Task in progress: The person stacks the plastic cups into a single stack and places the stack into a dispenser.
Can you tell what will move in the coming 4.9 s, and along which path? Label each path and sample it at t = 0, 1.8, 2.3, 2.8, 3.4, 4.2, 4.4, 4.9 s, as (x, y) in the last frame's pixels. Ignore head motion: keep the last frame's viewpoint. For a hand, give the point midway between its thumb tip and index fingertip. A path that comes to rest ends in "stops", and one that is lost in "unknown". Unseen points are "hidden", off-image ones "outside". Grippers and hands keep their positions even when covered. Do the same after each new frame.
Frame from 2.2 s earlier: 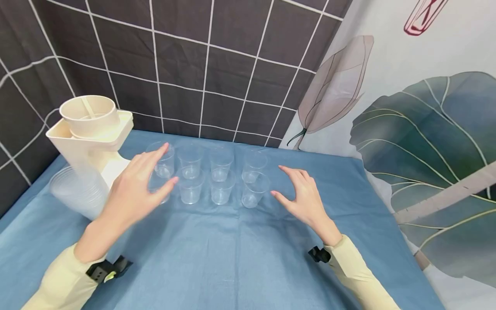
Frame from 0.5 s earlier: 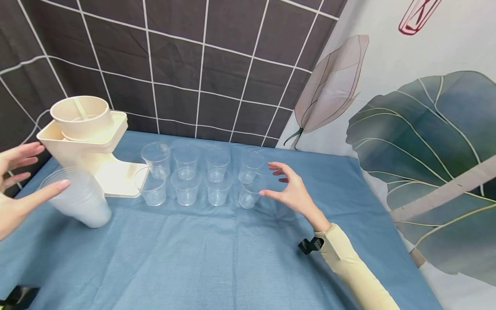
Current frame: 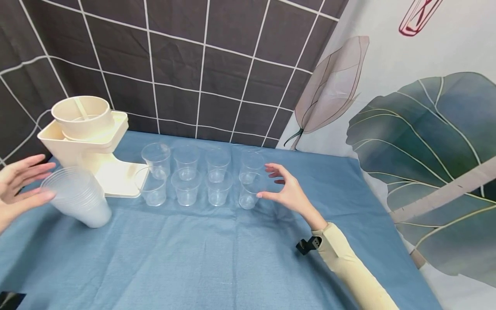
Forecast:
clear plastic cup: (250, 193) (250, 193) (249, 193) (249, 192) (251, 190) (254, 182) (253, 181) (248, 178)
right hand: (265, 180) (257, 184) (256, 185) (255, 184) (256, 182) (259, 175) (256, 175) (252, 171)

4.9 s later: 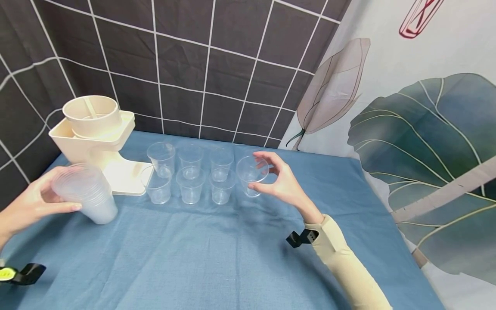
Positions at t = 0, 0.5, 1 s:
clear plastic cup: (252, 176) (244, 170) (228, 166)
right hand: (255, 169) (246, 163) (232, 157)

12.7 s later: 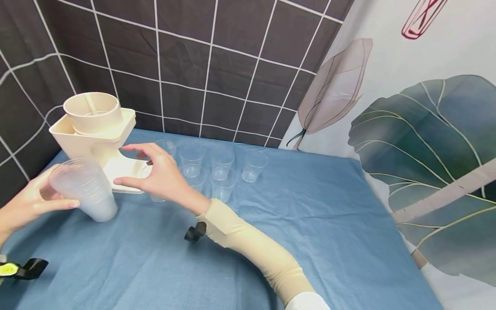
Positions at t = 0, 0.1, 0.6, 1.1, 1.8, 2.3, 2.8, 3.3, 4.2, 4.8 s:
right hand: (121, 165) (127, 164) (154, 161) (181, 161) (212, 165) (222, 168) (229, 172) (231, 177) (227, 179) (227, 179)

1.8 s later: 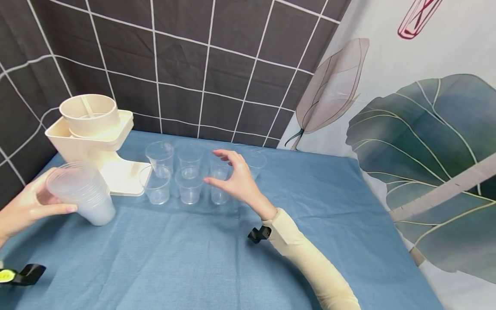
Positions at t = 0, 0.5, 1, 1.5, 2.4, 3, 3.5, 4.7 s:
clear plastic cup: (220, 189) (220, 189) (220, 189) (220, 189) (221, 189) (222, 189) (224, 187) (223, 175)
right hand: (211, 166) (221, 169) (228, 173) (230, 178) (226, 180) (226, 180) (227, 177) (223, 166)

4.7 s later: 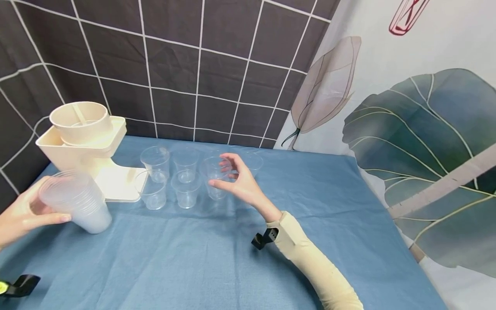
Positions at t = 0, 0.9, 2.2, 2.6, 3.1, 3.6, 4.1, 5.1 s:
clear plastic cup: (216, 177) (204, 170) (168, 158) (160, 155) (141, 152) (126, 150) (108, 150) (76, 151)
right hand: (218, 168) (204, 159) (170, 149) (162, 146) (145, 145) (130, 145) (113, 142) (88, 145)

